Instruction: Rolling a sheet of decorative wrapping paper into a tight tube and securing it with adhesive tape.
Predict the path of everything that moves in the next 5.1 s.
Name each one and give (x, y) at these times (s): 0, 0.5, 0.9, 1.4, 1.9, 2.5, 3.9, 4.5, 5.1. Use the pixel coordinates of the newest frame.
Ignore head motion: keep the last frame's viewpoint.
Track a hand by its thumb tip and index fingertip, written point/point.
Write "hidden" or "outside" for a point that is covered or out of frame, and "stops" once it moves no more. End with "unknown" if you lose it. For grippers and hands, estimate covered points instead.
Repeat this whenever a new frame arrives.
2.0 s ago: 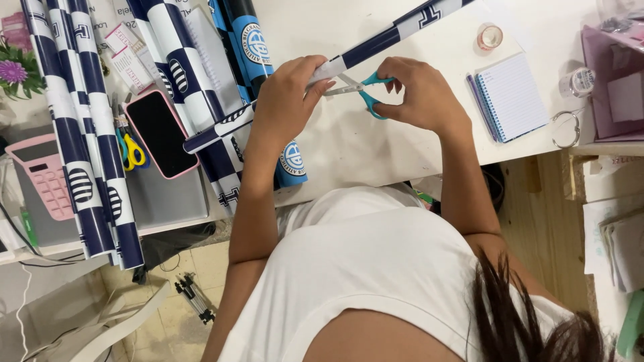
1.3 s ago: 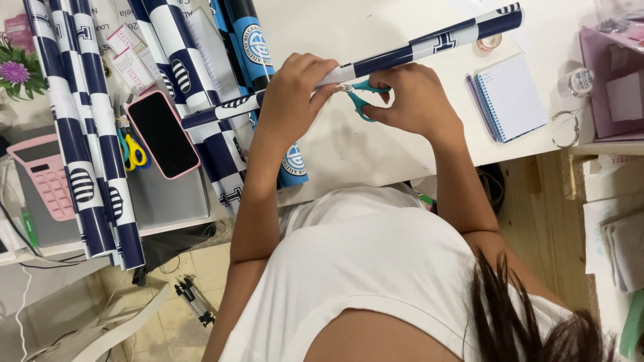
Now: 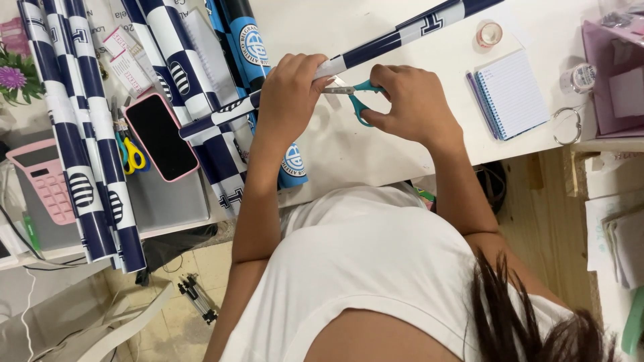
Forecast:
navy and white checkered paper tube: (342, 62) (342, 63) (336, 61) (337, 69) (347, 79) (379, 83) (217, 81) (209, 60) (209, 60)
navy and white checkered wrapping paper sheet: (188, 88) (188, 88) (188, 88) (188, 88) (188, 88) (188, 88) (166, 87) (135, 61) (425, 22)
teal-handled scissors: (354, 93) (352, 94) (351, 95) (348, 86) (336, 76) stops
left hand: (329, 77)/(324, 61) (332, 77)/(324, 61) (331, 74)/(324, 58) (337, 73)/(338, 60) (342, 81)/(354, 56) (356, 110)/(366, 81) (230, 143)/(188, 111) (207, 122)/(157, 89) (328, 74)/(354, 41)
right hand: (368, 114)/(384, 97) (373, 105)/(382, 105) (366, 110)/(375, 105) (360, 99)/(366, 92) (350, 104)/(350, 89) (381, 85)/(382, 76) (218, 100)/(217, 55) (222, 101)/(209, 71) (415, 53)/(415, 50)

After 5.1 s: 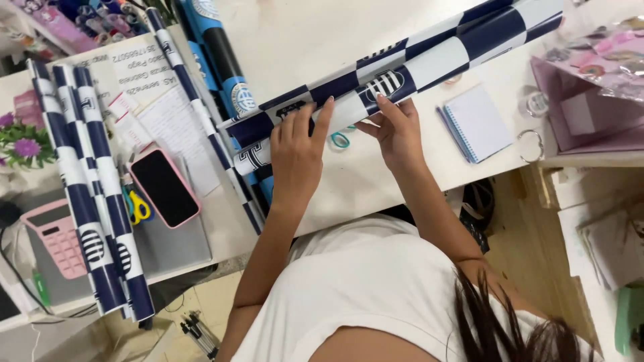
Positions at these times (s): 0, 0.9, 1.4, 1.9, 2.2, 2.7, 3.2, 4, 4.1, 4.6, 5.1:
navy and white checkered wrapping paper sheet: (387, 80) (396, 90) (368, 104) (366, 115) (367, 123) (351, 131) (350, 131) (354, 129) (354, 128) (344, 137) (349, 135)
left hand: (311, 126)/(330, 100) (353, 116)/(362, 104) (344, 119)/(349, 119) (352, 149)/(342, 141) (348, 151)/(343, 141) (336, 136)/(338, 135) (327, 139)/(325, 136) (332, 140)/(328, 136) stops
right hand: (384, 100)/(385, 96) (398, 95)/(389, 93) (377, 119)/(373, 117) (375, 125)/(366, 124) (374, 129)/(367, 127) (368, 138)/(368, 131) (362, 124)/(358, 121) (362, 123)/(359, 119) (363, 126)/(363, 123) (367, 140)/(366, 140) (371, 133)/(374, 134)

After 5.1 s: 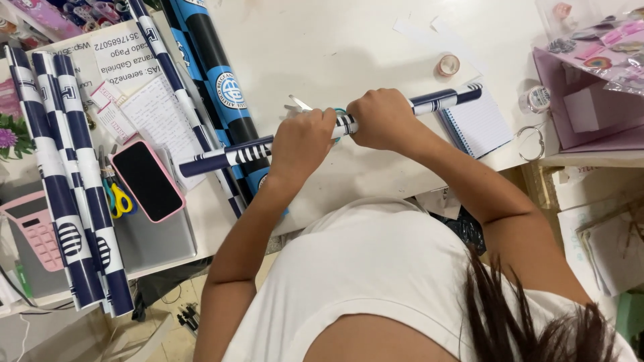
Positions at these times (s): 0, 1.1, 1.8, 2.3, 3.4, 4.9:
navy and white checkered wrapping paper sheet: (337, 128) (418, 33) (422, 13) (424, 7) (335, 85) (332, 110)
small white paper strip: (404, 25) (404, 25) (433, 32) (421, 30) (332, 85) (356, 116)
left hand: (322, 132)/(319, 131) (414, 47)/(404, 28) (417, 27)/(406, 16) (421, 28)/outside (332, 106)/(325, 79) (316, 111)/(339, 102)
right hand: (365, 126)/(367, 127) (448, 54)/(455, 34) (442, 26)/(449, 20) (437, 10)/outside (335, 81)/(345, 67) (334, 124)/(352, 106)

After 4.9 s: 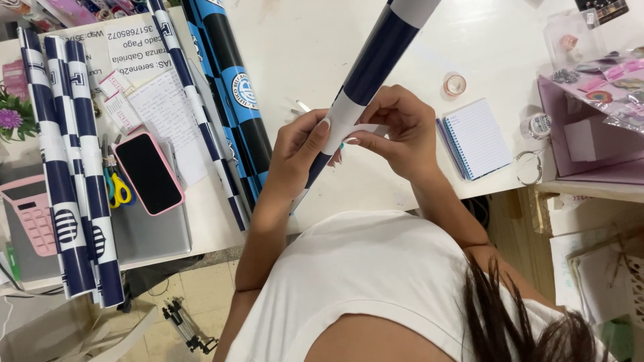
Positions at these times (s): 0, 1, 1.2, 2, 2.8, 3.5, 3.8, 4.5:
navy and white checkered wrapping paper sheet: (340, 123) (346, 122) (346, 121) (345, 107) (343, 118) (339, 120) (344, 128) (346, 107)
small white paper strip: (362, 129) (350, 131) (349, 129) (364, 110) (346, 118) (343, 122) (346, 132) (347, 110)
left hand: (326, 122)/(348, 115) (332, 110)/(359, 139) (335, 108)/(356, 145) (343, 112)/(341, 105) (324, 106)/(361, 127) (322, 110)/(353, 136) (327, 111)/(358, 150) (334, 110)/(350, 126)
right hand: (341, 136)/(361, 120) (356, 127)/(364, 123) (356, 123)/(362, 119) (353, 110)/(360, 100) (342, 124)/(352, 102) (339, 129)/(349, 100) (336, 148)/(335, 128) (353, 118)/(358, 108)

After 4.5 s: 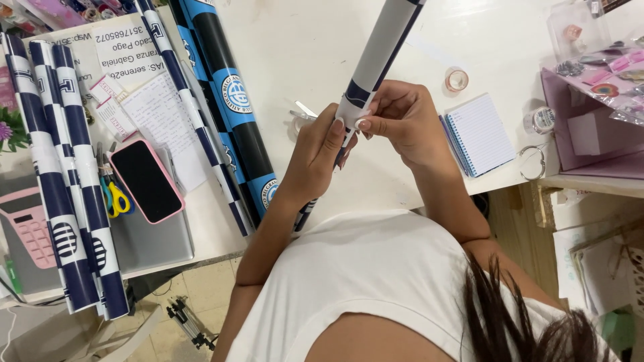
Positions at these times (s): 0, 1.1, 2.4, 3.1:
navy and white checkered wrapping paper sheet: (349, 113) (388, 85) (274, 101) (286, 99)
teal-handled scissors: (306, 111) (306, 111) (326, 120) (317, 100)
small white paper strip: (350, 117) (324, 123) (285, 92) (298, 92)
left hand: (338, 118)/(355, 133) (329, 142)/(319, 116) (271, 114)/(271, 87) (283, 114)/(283, 89)
right hand: (355, 122)/(361, 112) (425, 60)/(414, 65) (330, 117)/(333, 115) (312, 139)/(312, 123)

